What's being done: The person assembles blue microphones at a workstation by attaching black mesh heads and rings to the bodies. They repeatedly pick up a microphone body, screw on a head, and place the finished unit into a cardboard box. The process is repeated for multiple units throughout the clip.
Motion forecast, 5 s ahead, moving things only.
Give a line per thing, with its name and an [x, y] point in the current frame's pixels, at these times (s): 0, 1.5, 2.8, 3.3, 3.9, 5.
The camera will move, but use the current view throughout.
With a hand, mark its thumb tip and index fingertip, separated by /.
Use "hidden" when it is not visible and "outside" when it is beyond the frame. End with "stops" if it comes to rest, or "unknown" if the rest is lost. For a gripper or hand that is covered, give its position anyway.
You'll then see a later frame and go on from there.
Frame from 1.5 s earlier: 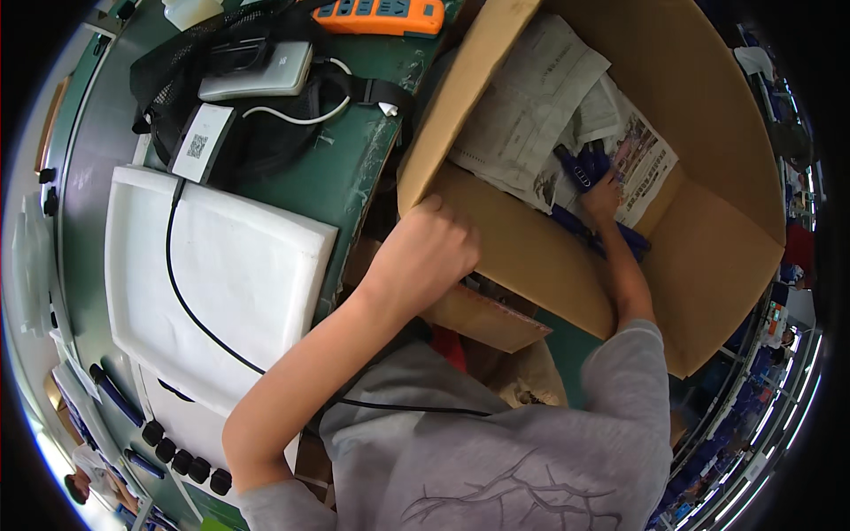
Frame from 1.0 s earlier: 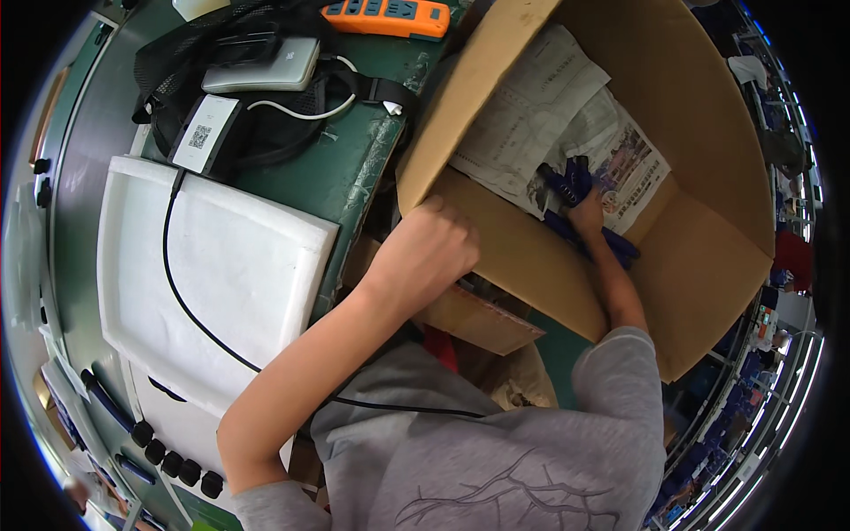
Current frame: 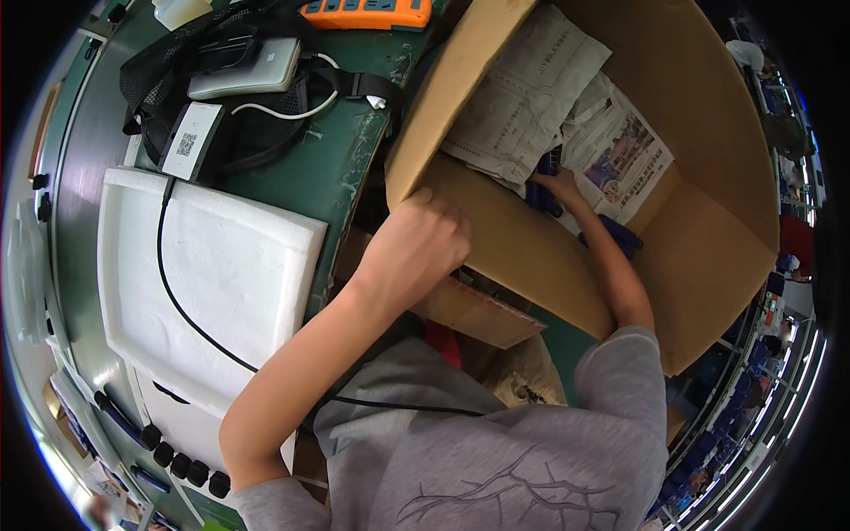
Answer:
bunch of three blue microphone bodies: [546, 183] [126, 378] [165, 344] stops
blue microphone body: hidden hidden hidden hidden [616, 235] [661, 235]
left hand: [437, 242]/[444, 219] [506, 166]/[509, 144] [499, 173]/[499, 168] [448, 231]/[448, 235] [430, 245]/[442, 234] [483, 223]/[481, 227]
right hand: [530, 178]/[541, 174] [196, 420]/[187, 359] [432, 161]/[430, 154] [563, 216]/[566, 185] [596, 249]/[599, 213] [705, 226]/[717, 214]

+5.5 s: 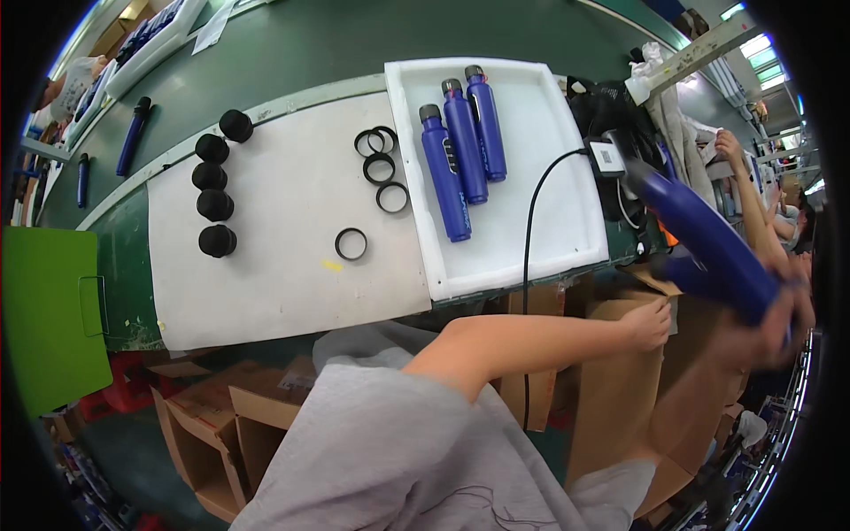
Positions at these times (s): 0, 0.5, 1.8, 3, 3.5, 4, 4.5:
blue microphone body: [707, 242] [568, 95] [273, 254] [222, 331] [242, 270] [288, 196] [316, 94]
blue microphone body: [697, 279] [549, 126] [521, 96] [517, 121] stops
black mesh microphone head: [216, 240] [216, 240] [216, 240] [242, 236] [441, 121] [430, 83] [410, 20]
black ring: [351, 243] [351, 243] [351, 243] [351, 243] [351, 243] [348, 244] [354, 36]
left hand: [653, 340]/[661, 327] [547, 316]/[527, 303] [296, 246]/[292, 249] [228, 317]/[231, 314] [256, 253]/[259, 243] [321, 180]/[314, 182] [346, 119]/[332, 77]
right hand: [778, 295]/[791, 272] [658, 80]/[666, 81] [540, 132]/[529, 93] [249, 252]/[246, 213] [420, 132]/[433, 133] [363, 264]/[358, 242] [363, 60]/[373, 21]

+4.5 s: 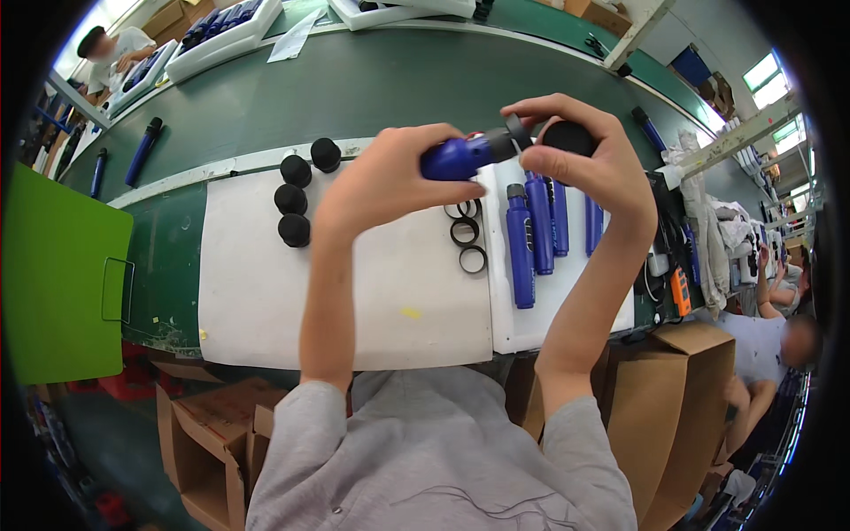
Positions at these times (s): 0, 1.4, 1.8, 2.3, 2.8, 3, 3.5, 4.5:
blue microphone body: [449, 161] [466, 134] [473, 140] [467, 136] [469, 137] [468, 133] [476, 139] [478, 139]
black mesh microphone head: [568, 141] [497, 73] [506, 83] [493, 83] [492, 85] [490, 84] [503, 94] [501, 90]
black ring: [518, 133] [474, 102] [483, 109] [475, 107] [476, 108] [473, 105] [482, 112] [481, 110]
left hand: [478, 194]/[462, 146] [510, 139]/[485, 110] [513, 145]/[485, 115] [510, 139]/[481, 117] [506, 138]/[473, 108] [505, 131]/[470, 104] [509, 139]/[475, 110] [512, 140]/[476, 108]
right hand: [522, 158]/[522, 116] [499, 83]/[495, 58] [507, 97]/[509, 67] [511, 91]/[500, 61] [502, 89]/[499, 66] [496, 84]/[499, 68] [488, 74]/[523, 96] [524, 101]/[519, 71]

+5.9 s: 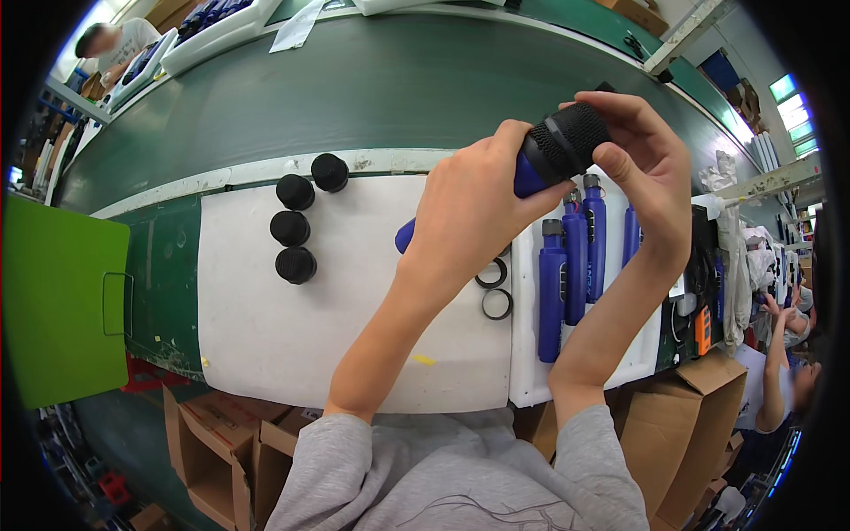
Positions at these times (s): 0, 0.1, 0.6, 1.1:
left hand: [561, 190]/[524, 146] [560, 190]/[524, 149] [561, 200]/[529, 172] [549, 188]/[521, 157]
right hand: [591, 151]/[586, 98] [595, 150]/[585, 97] [604, 157]/[585, 88] [569, 156]/[561, 87]

